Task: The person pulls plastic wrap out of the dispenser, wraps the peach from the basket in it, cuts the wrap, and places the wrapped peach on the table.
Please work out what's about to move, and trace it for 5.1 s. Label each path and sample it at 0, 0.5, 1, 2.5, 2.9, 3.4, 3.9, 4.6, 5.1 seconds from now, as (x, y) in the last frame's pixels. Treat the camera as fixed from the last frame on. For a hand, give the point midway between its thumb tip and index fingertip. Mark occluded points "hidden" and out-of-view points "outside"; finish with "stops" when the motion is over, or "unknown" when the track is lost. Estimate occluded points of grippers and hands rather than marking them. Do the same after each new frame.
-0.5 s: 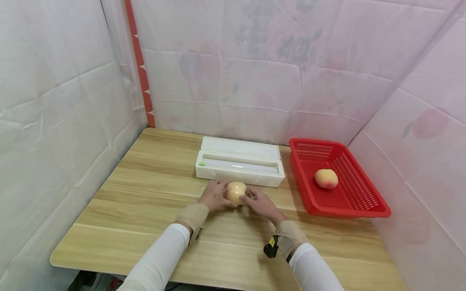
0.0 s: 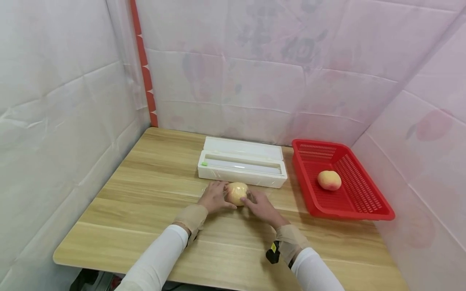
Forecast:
clear plastic wrap sheet: (236, 192) (235, 192) (224, 195) stops
left hand: (239, 198) (238, 193) (225, 182) (215, 166) (215, 165) (211, 164) (210, 165) (214, 166) (214, 166)
right hand: (249, 195) (252, 189) (238, 187) (218, 172) (216, 172) (208, 171) (209, 172) (220, 174) (225, 174)

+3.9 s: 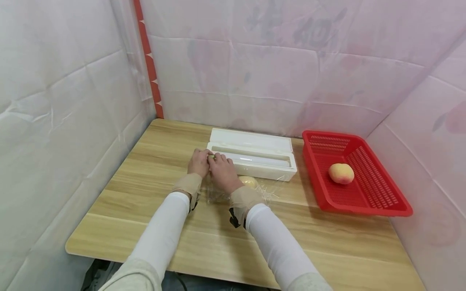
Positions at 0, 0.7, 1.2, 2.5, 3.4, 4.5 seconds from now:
right hand: (216, 164) (226, 166) (231, 167) (255, 166) (279, 170) (299, 173)

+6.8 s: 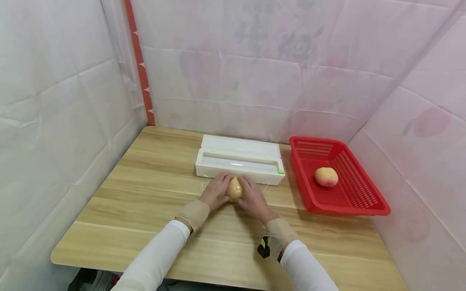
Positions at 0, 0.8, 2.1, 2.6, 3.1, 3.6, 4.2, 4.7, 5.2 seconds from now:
yellow-pink peach: (235, 188) (238, 197) (236, 200) (235, 198) (242, 191) (240, 185) (236, 188) (235, 189) (228, 185)
clear plastic wrap sheet: (235, 188) (239, 196) (236, 200) (234, 198) (242, 194) (243, 191) (239, 190) (237, 190) (234, 188)
left hand: (240, 191) (245, 202) (241, 207) (242, 181) (244, 185) (245, 175) (248, 184) (249, 185) (241, 178)
right hand: (244, 190) (245, 195) (240, 204) (240, 202) (245, 198) (242, 193) (237, 195) (239, 192) (243, 188)

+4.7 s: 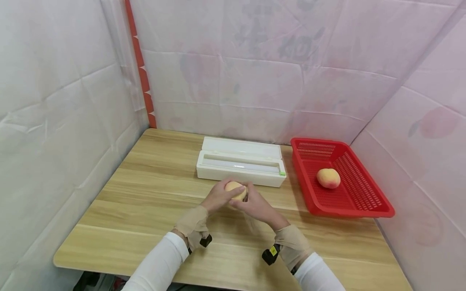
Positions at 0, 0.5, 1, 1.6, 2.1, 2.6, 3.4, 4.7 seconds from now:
yellow-pink peach: (236, 192) (228, 188) (233, 187) (239, 193) (242, 196) (240, 198) (232, 197) (224, 189)
clear plastic wrap sheet: (237, 192) (234, 190) (238, 190) (240, 193) (242, 196) (240, 198) (232, 197) (224, 189)
left hand: (250, 187) (242, 180) (245, 177) (251, 181) (252, 185) (250, 186) (245, 183) (229, 177)
right hand: (240, 194) (244, 191) (256, 187) (255, 183) (253, 179) (254, 172) (246, 177) (237, 188)

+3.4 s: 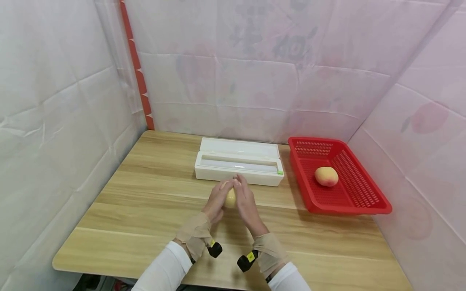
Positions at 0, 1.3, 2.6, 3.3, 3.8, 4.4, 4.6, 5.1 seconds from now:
yellow-pink peach: (230, 197) (221, 189) (224, 198) (205, 190) (177, 175) stops
clear plastic wrap sheet: (230, 197) (221, 189) (224, 198) (205, 190) (177, 175) stops
left hand: (243, 183) (227, 177) (232, 200) (209, 192) (182, 176) stops
right hand: (243, 177) (235, 187) (229, 195) (239, 192) (244, 197) (247, 199) (248, 199) (251, 200)

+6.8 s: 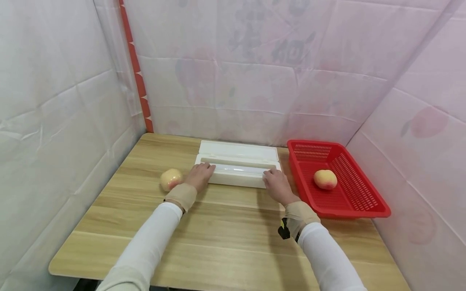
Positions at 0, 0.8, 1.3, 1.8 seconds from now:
left hand: (216, 174) (226, 172) (220, 169) (225, 167)
right hand: (273, 178) (276, 174) (276, 168) (274, 165)

